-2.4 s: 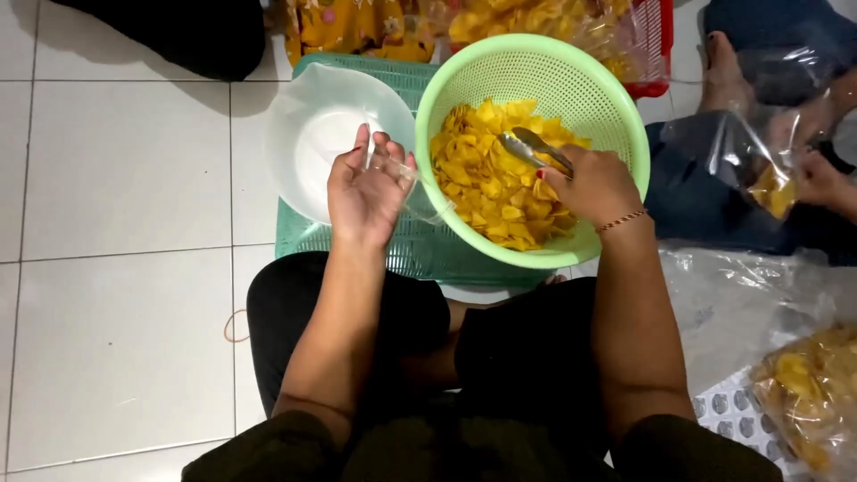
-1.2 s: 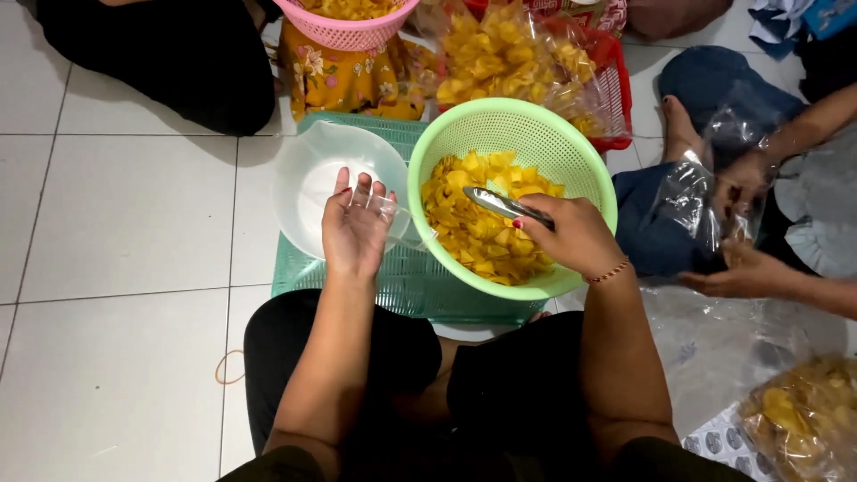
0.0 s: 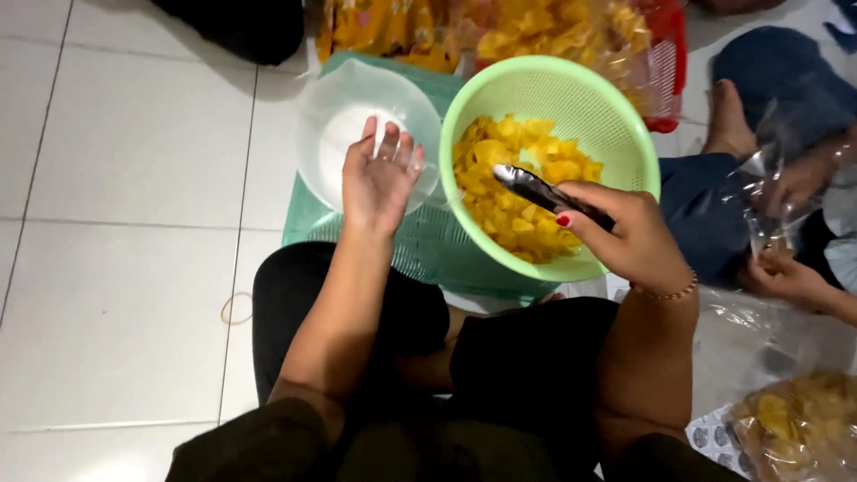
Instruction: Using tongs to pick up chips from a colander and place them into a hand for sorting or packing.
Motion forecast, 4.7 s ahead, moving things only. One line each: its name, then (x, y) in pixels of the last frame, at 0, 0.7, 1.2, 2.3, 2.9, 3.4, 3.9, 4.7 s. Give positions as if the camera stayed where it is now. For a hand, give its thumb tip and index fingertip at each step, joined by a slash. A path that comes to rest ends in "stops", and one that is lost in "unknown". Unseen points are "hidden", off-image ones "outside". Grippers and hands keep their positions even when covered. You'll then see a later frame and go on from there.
metal tongs: (546, 195) (466, 201) (547, 189) (553, 179) (539, 188) (544, 190) (536, 200) (546, 205)
small clear plastic bag: (399, 171) (426, 180) (417, 179) (417, 185) stops
left hand: (370, 139)/(370, 121) (399, 145)/(403, 126) (379, 142)/(384, 126) (382, 146)/(388, 134) (383, 145)/(388, 133) (386, 146)/(392, 134) stops
right hand: (566, 220)/(556, 190) (492, 225)/(491, 193) (556, 223)/(566, 178) (561, 199)/(575, 191) (547, 207)/(572, 189) (546, 210)/(575, 195) (536, 218)/(569, 201) (546, 224)/(576, 206)

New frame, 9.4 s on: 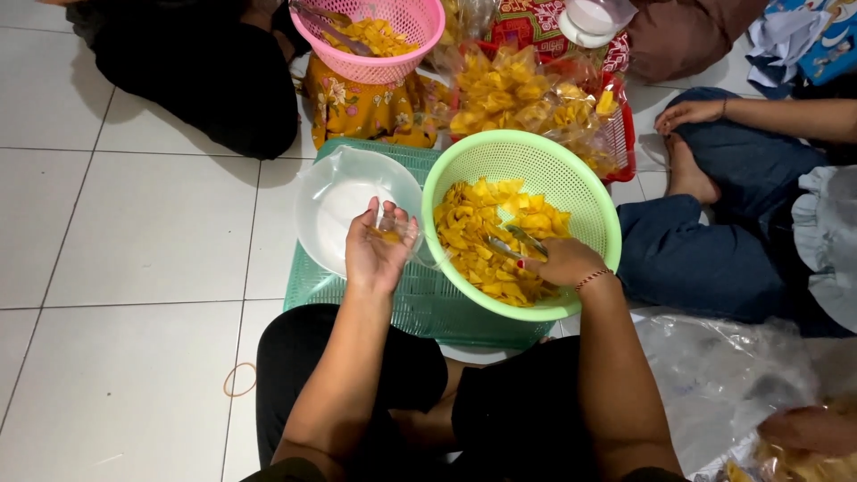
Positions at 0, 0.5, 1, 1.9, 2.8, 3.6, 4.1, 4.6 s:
right hand: (523, 260)/(546, 251) (520, 254)/(546, 250) (523, 261)/(547, 253) (516, 261)/(529, 260) (521, 257)/(535, 256) stops

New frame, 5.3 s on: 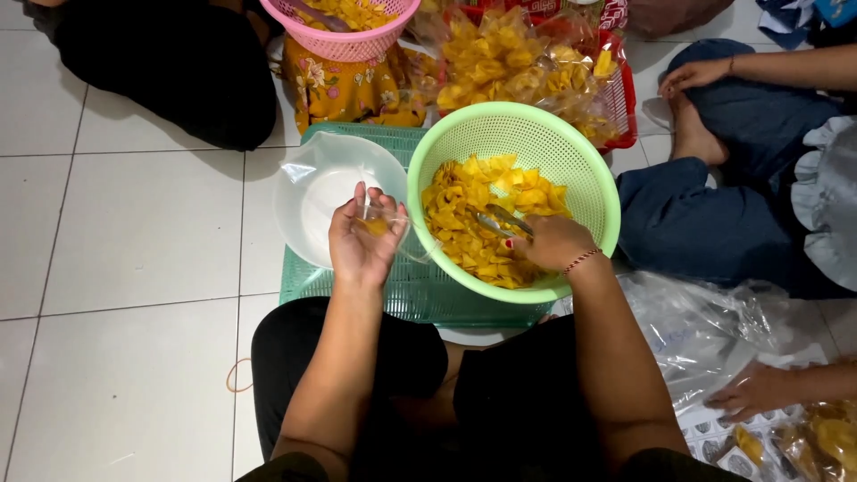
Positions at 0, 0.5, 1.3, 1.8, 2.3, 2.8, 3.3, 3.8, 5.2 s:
metal tongs: (503, 222) (500, 223) (501, 223) (500, 222) (501, 222) (515, 214) (516, 211) (503, 205) (520, 205)
right hand: (514, 239)/(531, 229) (512, 239)/(530, 233) (508, 239)/(529, 233) (508, 239)/(529, 232) (509, 239)/(528, 233) (524, 229)/(541, 220) (528, 224)/(537, 215) (517, 221)/(524, 212) (538, 218)/(533, 207)

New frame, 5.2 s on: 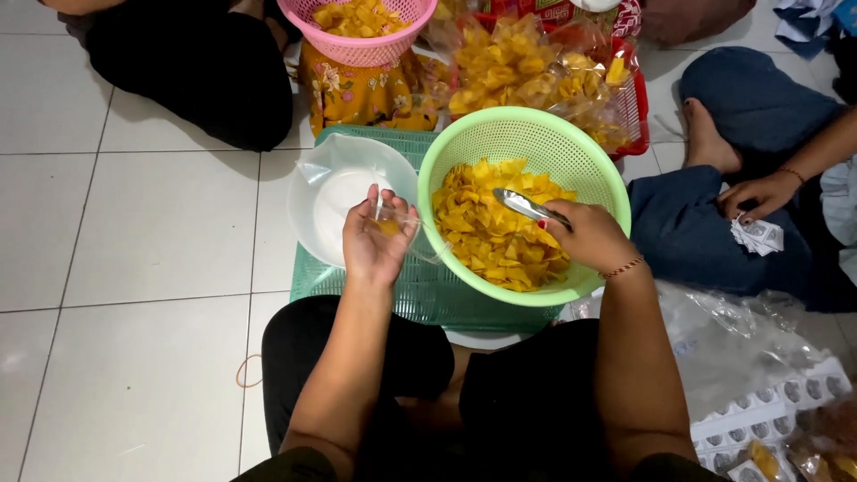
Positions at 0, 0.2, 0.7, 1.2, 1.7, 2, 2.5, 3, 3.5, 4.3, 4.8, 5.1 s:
metal tongs: (530, 209) (530, 210) (531, 213) (475, 240) (476, 246) (475, 245) (472, 243) (470, 244) (464, 231) (522, 199) (485, 228) (501, 216)
small clear plastic bag: (395, 230) (395, 229) (391, 226) (397, 228) (394, 227) (395, 226) (394, 224) (394, 228) (399, 230) (375, 229) stops
small bunch of yellow chips: (388, 228) (388, 227) (385, 223) (387, 224) (384, 221) (384, 220) (383, 219) (380, 221) (393, 228) (365, 224) stops
left hand: (367, 200)/(372, 185) (367, 200)/(372, 185) (361, 197)/(366, 183) (363, 196)/(370, 183) (361, 197)/(371, 185) (362, 195)/(371, 182) (360, 197)/(368, 180) (349, 202)/(357, 182) (364, 212)/(364, 184) (336, 211)/(350, 180) (340, 207)/(353, 188) (337, 204)/(349, 183)
right hand: (548, 222)/(543, 211) (546, 223)/(543, 214) (556, 232)/(538, 208) (507, 257)/(490, 224) (507, 259)/(497, 231) (505, 260)/(498, 232) (504, 258)/(499, 231) (498, 258)/(492, 231) (488, 250)/(488, 216) (535, 226)/(541, 189) (504, 243)/(504, 217) (519, 231)/(515, 211)

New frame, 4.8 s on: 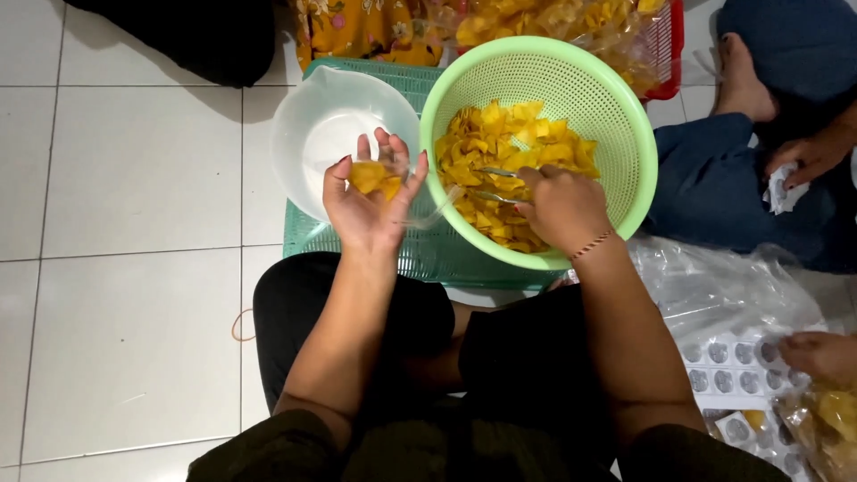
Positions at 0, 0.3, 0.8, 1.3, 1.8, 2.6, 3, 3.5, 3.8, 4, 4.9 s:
metal tongs: (501, 186) (519, 174) (546, 213) (492, 209) (476, 203) (465, 201) (466, 200) (525, 179) (529, 184) stops
small clear plastic bag: (386, 185) (383, 183) (396, 182) (417, 190) (415, 188) (414, 184) (411, 177) (400, 182) (399, 181) (400, 181) (392, 179)
small bunch of yellow chips: (375, 179) (372, 177) (382, 176) (408, 186) (403, 182) (388, 172) (382, 164) (380, 173) stops
left hand: (344, 159)/(359, 137) (341, 156)/(354, 132) (361, 156)/(363, 139) (392, 168)/(385, 142) (399, 176)/(387, 136) (403, 171)/(389, 135) (401, 169)/(394, 137) (380, 166)/(384, 159) stops
right hand: (520, 203)/(521, 175) (538, 190)/(535, 168) (580, 238)/(574, 195) (540, 237)/(532, 194) (507, 221)/(509, 196) (484, 220)/(489, 181) (487, 223)/(489, 183) (543, 196)/(544, 186) (539, 201)/(554, 186) (534, 205)/(557, 184) (533, 211)/(556, 188)

